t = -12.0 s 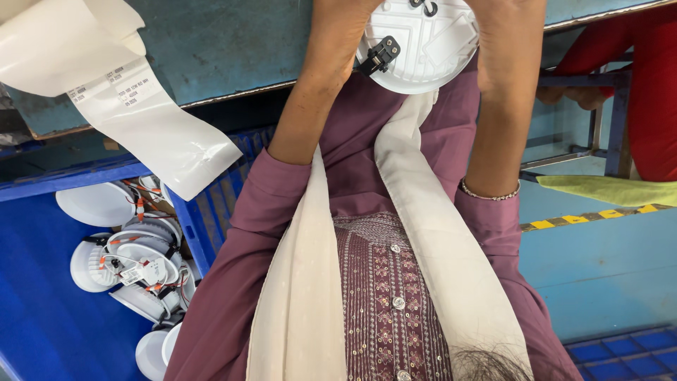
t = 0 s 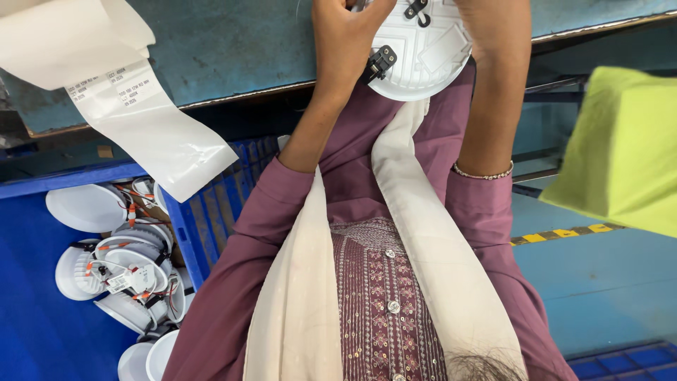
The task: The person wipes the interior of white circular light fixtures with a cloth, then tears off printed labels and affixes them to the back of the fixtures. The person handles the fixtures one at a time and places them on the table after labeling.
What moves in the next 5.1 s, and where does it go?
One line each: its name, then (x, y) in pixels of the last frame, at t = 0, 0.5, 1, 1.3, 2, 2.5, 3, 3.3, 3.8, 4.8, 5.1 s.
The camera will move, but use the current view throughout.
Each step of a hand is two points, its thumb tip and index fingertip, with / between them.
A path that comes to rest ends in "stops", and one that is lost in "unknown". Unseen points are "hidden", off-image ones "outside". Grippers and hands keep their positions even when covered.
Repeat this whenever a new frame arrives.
white round light fixture with black clips and cable: (413, 42) (412, 39) (413, 38) (415, 37) (409, 40) (405, 43) (402, 43) (404, 42) (420, 40) (418, 60) (428, 61)
small printed label: hidden hidden outside outside (395, 4) (396, 0) outside outside outside (395, 1) outside
left hand: outside/(366, 14) outside outside outside outside outside outside (392, 5)/outside (402, 14)/outside (396, 6)/outside (389, 8)/outside

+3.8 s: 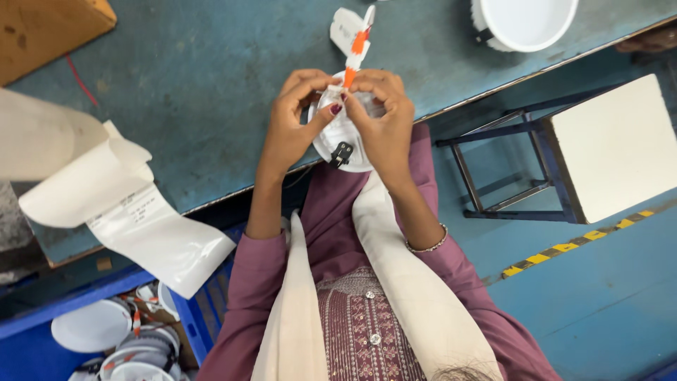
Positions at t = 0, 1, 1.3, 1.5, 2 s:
white round light fixture with black clips and cable: (351, 123) (355, 134) (361, 135) (373, 137) outside
left hand: (334, 108)/(331, 95) (328, 103)/(331, 98) (324, 106)/(330, 99) (319, 103)/(324, 102) (302, 94)/(311, 90)
right hand: (345, 98)/(351, 90) (389, 173)/(380, 162) (387, 168)/(377, 145) (396, 170)/(389, 143) outside

